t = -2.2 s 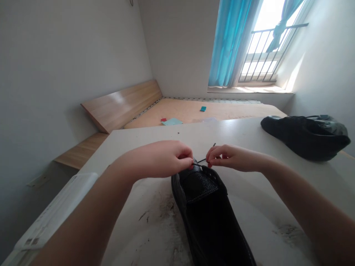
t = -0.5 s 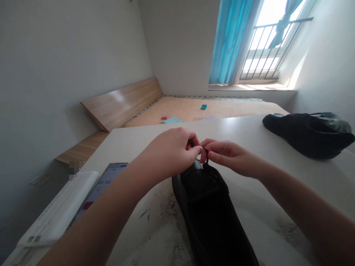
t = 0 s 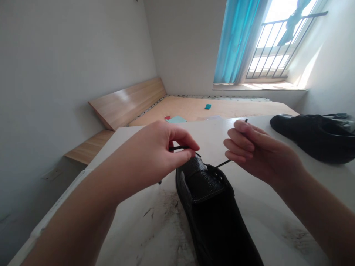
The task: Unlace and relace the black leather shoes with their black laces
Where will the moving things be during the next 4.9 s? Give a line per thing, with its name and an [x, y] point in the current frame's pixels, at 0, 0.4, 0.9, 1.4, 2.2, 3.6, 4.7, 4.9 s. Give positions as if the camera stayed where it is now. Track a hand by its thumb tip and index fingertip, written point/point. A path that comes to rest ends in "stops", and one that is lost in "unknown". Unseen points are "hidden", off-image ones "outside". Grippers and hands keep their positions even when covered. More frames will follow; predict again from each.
black shoelace: [217, 166] [189, 175] [182, 174] [184, 175] [174, 180] [197, 148] [187, 167] [186, 166]
left hand: [191, 154]/[193, 154] [175, 174]/[176, 176] [179, 175]/[179, 177] [183, 177]/[181, 179] [176, 186]/[178, 185] [157, 152]/[173, 144] [188, 165]/[187, 165] [188, 162]/[181, 169]
right hand: [238, 126]/[243, 138] [201, 166]/[197, 172] [188, 181]/[190, 185] [190, 180]/[191, 183] [186, 161]/[191, 164] [195, 131]/[205, 145] [188, 153]/[187, 160] [189, 154]/[192, 165]

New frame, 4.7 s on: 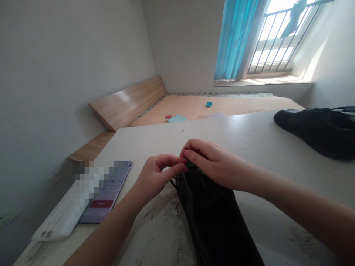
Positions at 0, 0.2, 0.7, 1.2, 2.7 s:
black shoelace: [185, 168] [184, 167] [182, 171] [180, 169] [178, 173]
left hand: [187, 166]/[187, 166] [186, 163]/[180, 170] [184, 164]/[178, 173] [183, 163]/[180, 168] [178, 161]/[176, 168]
right hand: [186, 153]/[186, 161] [188, 155]/[191, 166] [186, 161]/[176, 166] [185, 161]/[188, 169] [182, 164]/[191, 178]

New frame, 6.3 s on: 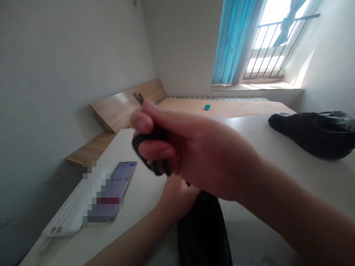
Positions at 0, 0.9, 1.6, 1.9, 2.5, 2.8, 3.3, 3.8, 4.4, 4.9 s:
black shoelace: [153, 154] [190, 129] [196, 153] [194, 162] [195, 169] [196, 169] [195, 169] [194, 168] stops
right hand: [135, 105]/[153, 134] [193, 81]/[196, 91] [237, 69]/[242, 72] [246, 67]/[252, 71] [213, 175]/[230, 180] [215, 180]/[228, 186] [214, 179]/[230, 185] [209, 176]/[213, 182] [209, 173]/[204, 180] [214, 177]/[204, 177]

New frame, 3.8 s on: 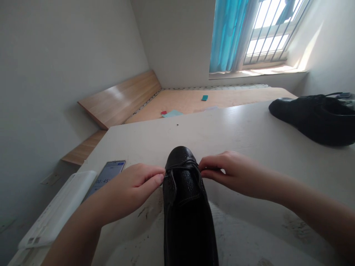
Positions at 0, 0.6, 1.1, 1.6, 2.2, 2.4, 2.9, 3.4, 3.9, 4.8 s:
black leather shoe: [188, 206] [189, 207] [190, 208] [190, 207] [190, 208] [192, 208] [168, 228] stops
black shoelace: [183, 166] [179, 167] [180, 166] [181, 165] [182, 165] [183, 164] [147, 197] [171, 177] [159, 159] [177, 167]
left hand: [165, 175]/[159, 195] [161, 181]/[152, 198] [179, 189]/[161, 195] [159, 181]/[164, 175] [168, 177]/[168, 183] [168, 174]/[170, 181] [150, 171]/[152, 167] [170, 167]/[169, 169] [150, 153]/[151, 155] [171, 168]/[170, 172]
right hand: [200, 174]/[204, 180] [198, 172]/[193, 179] [204, 176]/[193, 175] [207, 178]/[195, 175] [206, 174]/[203, 179] [203, 165]/[203, 174] [128, 167]/[129, 177] [165, 158]/[165, 166] [155, 163]/[141, 153] [192, 164]/[199, 175]

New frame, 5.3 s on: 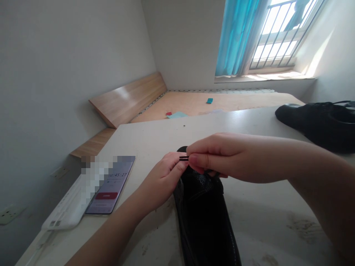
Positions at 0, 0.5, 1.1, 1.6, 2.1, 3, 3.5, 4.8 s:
black shoelace: [187, 159] [204, 163] [190, 170] [193, 173] [204, 163] [200, 146] [193, 162] [188, 166]
left hand: [189, 159]/[196, 169] [190, 159]/[202, 167] [202, 194]/[203, 167] [205, 177]/[203, 169] unknown
right hand: [187, 165]/[211, 173] [190, 152]/[210, 167] [185, 177]/[215, 188] [169, 160]/[191, 177] [174, 134]/[202, 163] [196, 114]/[195, 121] [212, 102]/[210, 108] [206, 171]/[202, 180]

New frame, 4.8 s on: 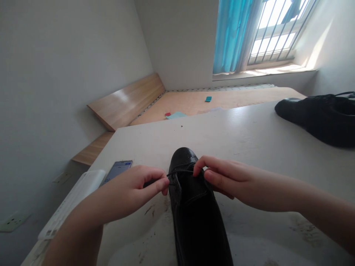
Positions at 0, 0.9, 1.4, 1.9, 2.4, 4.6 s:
black leather shoe: [197, 208] [199, 209] [200, 210] hidden hidden [196, 223]
black shoelace: [183, 169] [188, 169] [188, 169] [171, 175] [170, 163] hidden
left hand: [170, 182]/[163, 198] [167, 182]/[176, 185] [176, 189]/[177, 193] [155, 170]/[154, 171] [166, 164]/[164, 168] [204, 208]/[201, 164]
right hand: [200, 174]/[198, 183] [211, 181]/[205, 183] [210, 175]/[209, 186] [176, 166]/[182, 179] [157, 167]/[158, 154] unknown

